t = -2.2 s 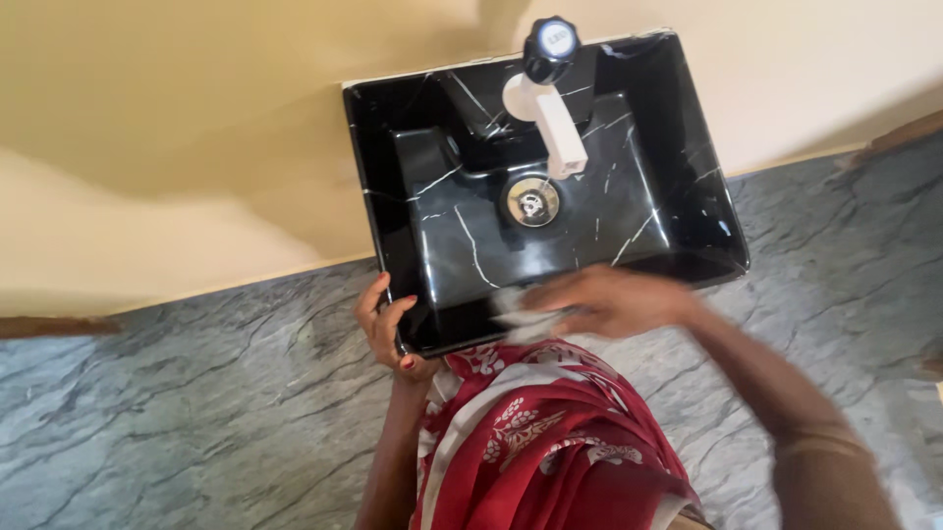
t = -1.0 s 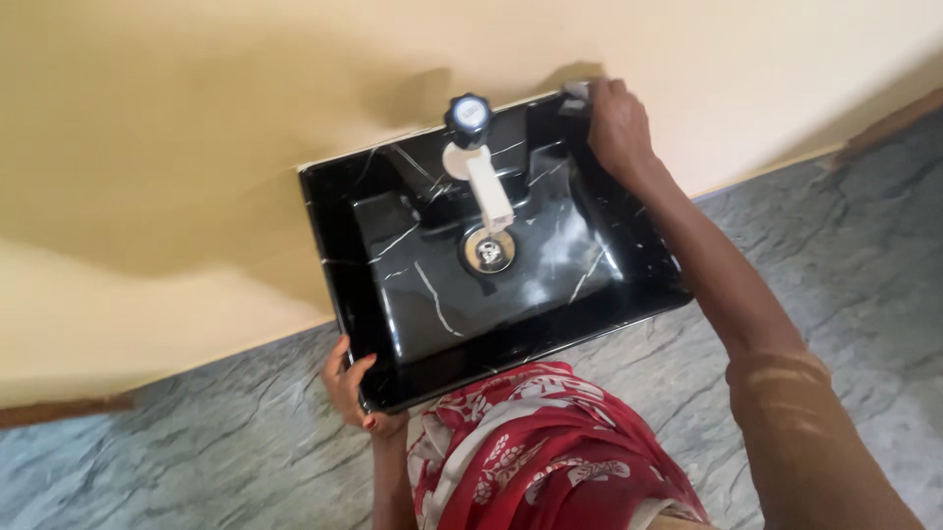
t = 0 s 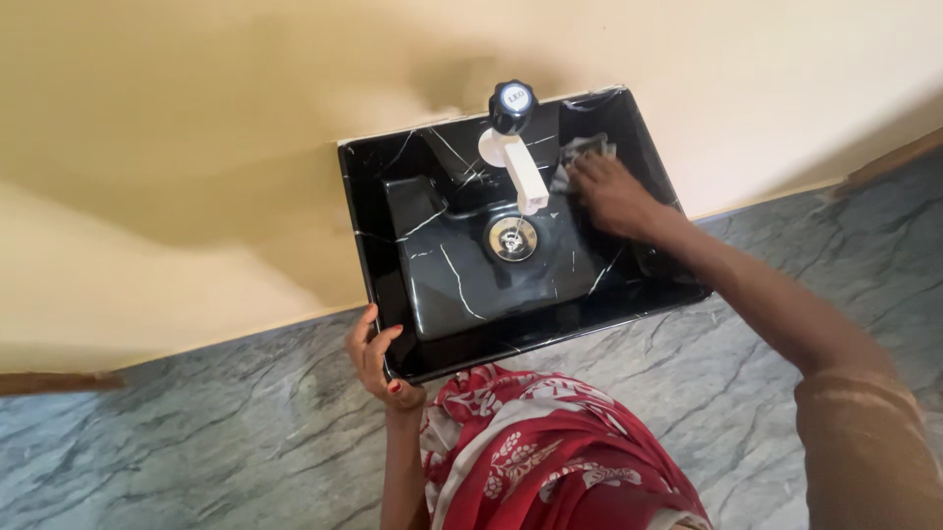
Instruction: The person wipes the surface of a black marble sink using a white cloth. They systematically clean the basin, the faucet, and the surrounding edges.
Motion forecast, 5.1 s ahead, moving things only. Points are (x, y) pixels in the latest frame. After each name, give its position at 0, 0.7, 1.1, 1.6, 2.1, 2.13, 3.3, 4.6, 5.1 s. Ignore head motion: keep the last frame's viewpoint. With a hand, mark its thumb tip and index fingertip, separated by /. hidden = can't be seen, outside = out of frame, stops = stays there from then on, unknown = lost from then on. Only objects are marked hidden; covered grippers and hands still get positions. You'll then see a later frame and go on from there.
small grey-white cloth: (582, 160) (405, 197) (470, 332) (367, 227) (386, 302) (377, 294) (592, 287) (417, 209) (553, 309)
left hand: (391, 379)/(397, 324) (395, 381)/(407, 325) (399, 380)/(405, 322) (401, 386)/(381, 324) (395, 387)/(380, 326) (396, 387)/(381, 325) (457, 335)/(438, 323) (412, 217)/(400, 200) (551, 301)/(555, 297)
right hand: (585, 196)/(571, 164) (414, 222)/(399, 184) (497, 341)/(467, 332) (400, 218)/(358, 199) (419, 297)/(372, 295) (406, 292)/(362, 287) (571, 321)/(586, 305) (578, 303)/(572, 282) (595, 290)/(586, 276)

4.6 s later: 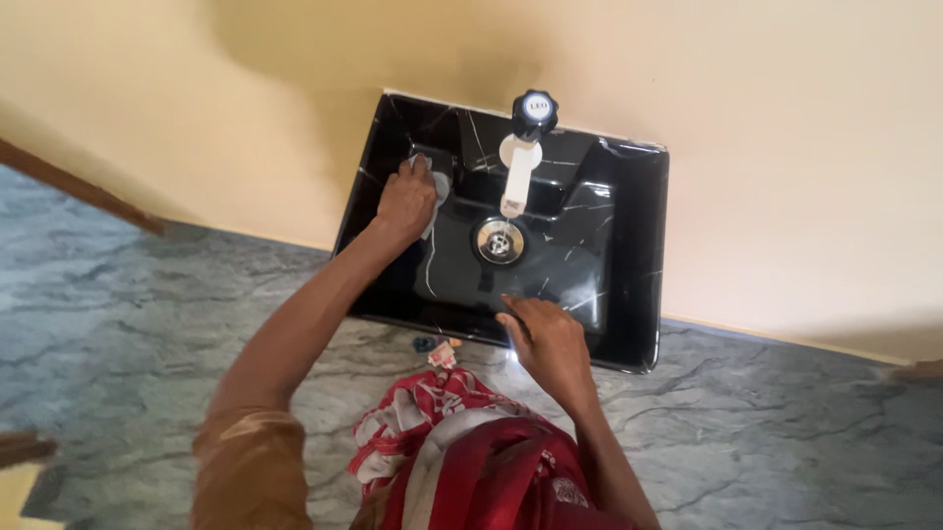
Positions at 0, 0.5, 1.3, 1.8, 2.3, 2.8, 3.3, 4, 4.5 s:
small grey-white cloth: (432, 188) (485, 318) (364, 209) (394, 122) (357, 232) (506, 321) (457, 315) (270, 251) (385, 151)
left hand: (424, 193)/(421, 174) (484, 308)/(495, 310) (368, 227)/(361, 173) (401, 127)/(380, 121) (363, 251)/(343, 218) (536, 351)/(521, 309) (502, 334)/(479, 320) (280, 257)/(278, 249) (391, 152)/(366, 130)
right hand: (501, 319)/(508, 299) (518, 312)/(518, 298) (520, 309)/(522, 301) (513, 306)/(522, 297) (500, 308)/(507, 301) (559, 296)/(560, 285) (606, 314)/(609, 310) (605, 317)/(608, 313) (617, 320)/(619, 314)

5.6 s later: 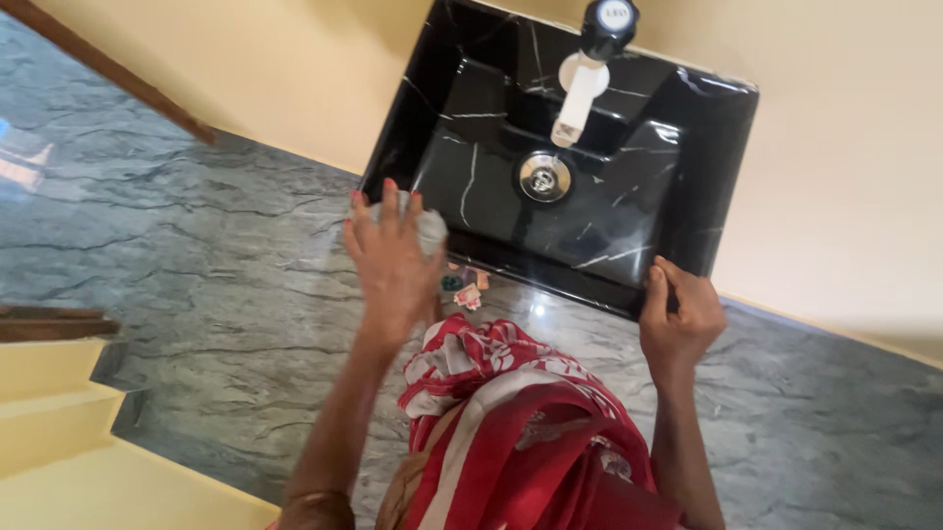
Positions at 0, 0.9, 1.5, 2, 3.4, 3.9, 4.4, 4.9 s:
small grey-white cloth: (413, 222) (470, 170) (468, 79) (513, 236) (627, 194) (440, 157) (629, 220) (528, 275)
left hand: (443, 239)/(412, 193) (464, 189)/(463, 129) (484, 117)/(492, 84) (517, 267)/(509, 272) (429, 195)/(414, 202) (426, 196)/(413, 205) stops
right hand: (659, 269)/(662, 262) (660, 276)/(662, 269) (660, 278)/(662, 272) (661, 273)/(665, 266) (618, 224)/(611, 199) (450, 195)/(434, 164) (646, 265)/(623, 224) (549, 308)/(522, 276)

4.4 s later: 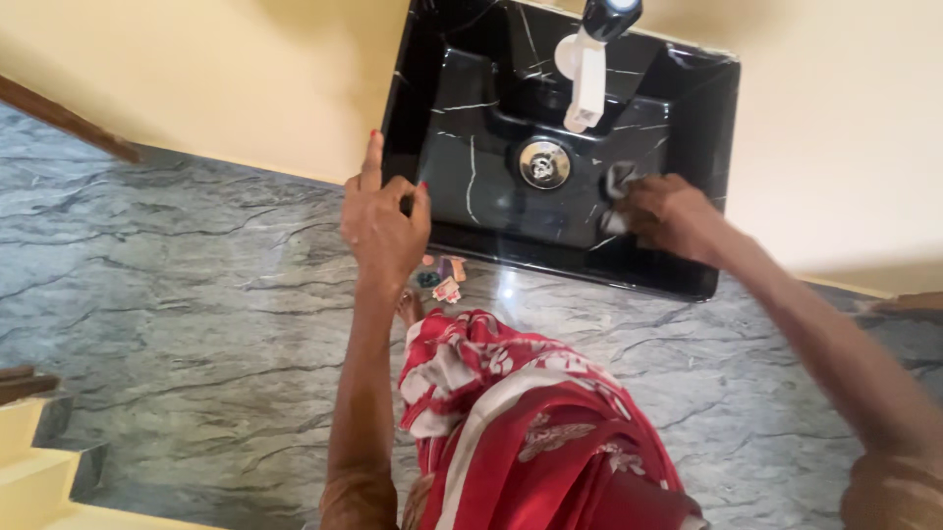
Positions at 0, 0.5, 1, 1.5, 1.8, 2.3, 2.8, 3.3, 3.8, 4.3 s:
small grey-white cloth: (620, 199) (541, 263) (496, 240) (595, 247) (496, 226) (607, 257) (584, 240) (640, 104) (527, 223) (447, 152)
left hand: (419, 188)/(410, 201) (419, 192)/(406, 209) (426, 208)/(418, 203) (429, 237)/(421, 210) (425, 238)/(420, 216) (424, 242)/(414, 220) (423, 244)/(407, 230) (427, 234)/(410, 232) (420, 228)/(413, 240) (423, 237)/(418, 243)
right hand: (641, 240)/(616, 204) (566, 293)/(536, 264) (511, 268)/(492, 230) (598, 269)/(593, 244) (514, 248)/(487, 224) (616, 287)/(601, 253) (604, 256)/(584, 237) (622, 160)/(626, 116) (570, 256)/(520, 238) (470, 188)/(435, 160)

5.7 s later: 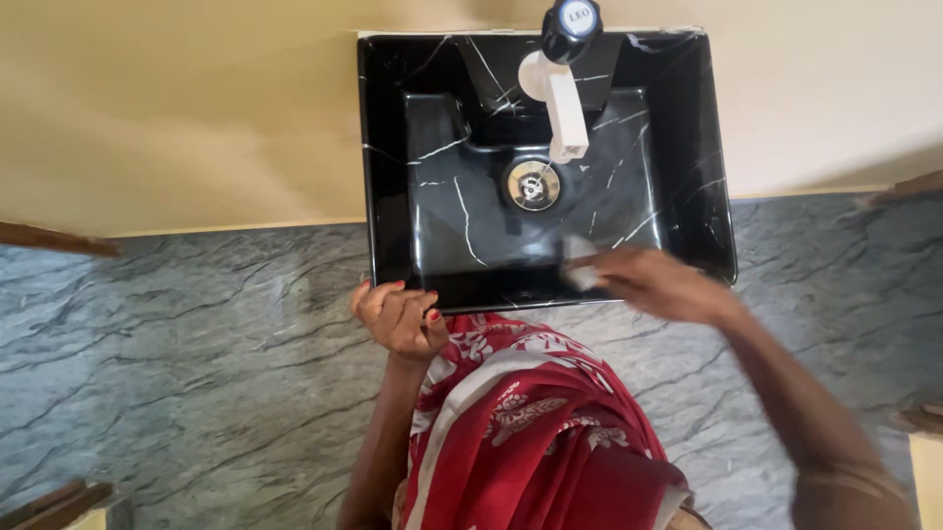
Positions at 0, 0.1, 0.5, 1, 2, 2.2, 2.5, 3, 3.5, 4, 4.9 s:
small grey-white cloth: (582, 265) (534, 284) (632, 273) (693, 144) (578, 275) (467, 289) (614, 291) (463, 299) (472, 304) (420, 300) (403, 116)
left hand: (437, 306)/(434, 298) (438, 307)/(433, 297) (433, 314)/(429, 294) (432, 316)/(430, 306) (435, 325)/(431, 293) (407, 330)/(396, 285) (412, 319)/(416, 284) (399, 346)/(399, 306) (418, 342)/(397, 315) (418, 321)/(385, 285) (389, 91)/(364, 85)
right hand: (600, 290)/(572, 277) (521, 317)/(504, 307) (631, 305)/(595, 294) (702, 172)/(684, 145) (535, 294)/(522, 286) (425, 328)/(403, 293) (582, 321)/(567, 284) (431, 347)/(407, 308) (480, 319)/(452, 295) (473, 339)/(444, 312) (502, 270)/(502, 250)

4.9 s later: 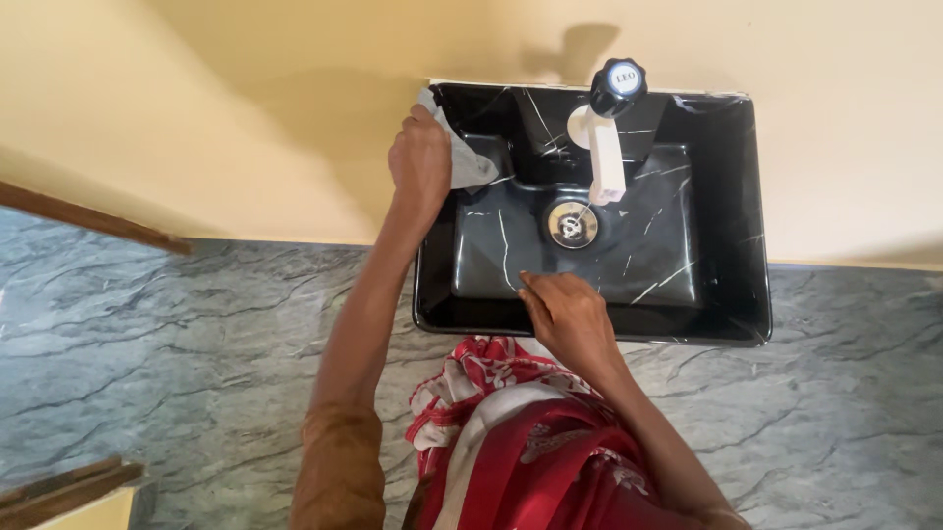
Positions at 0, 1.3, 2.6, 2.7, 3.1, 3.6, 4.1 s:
small grey-white cloth: (454, 147) (448, 121) (628, 328) (669, 332) (532, 313) (671, 330) (492, 322)
left hand: (445, 124)/(424, 117) (447, 126)/(420, 118) (665, 362)/(647, 305) (702, 371)/(687, 316) (541, 348)/(536, 304) (676, 366)/(710, 325) (490, 350)/(495, 307)
right hand: (523, 295)/(526, 276) (513, 306)/(521, 288) (704, 297)/(706, 287) (705, 297)/(707, 288) (708, 292)/(709, 285) stops

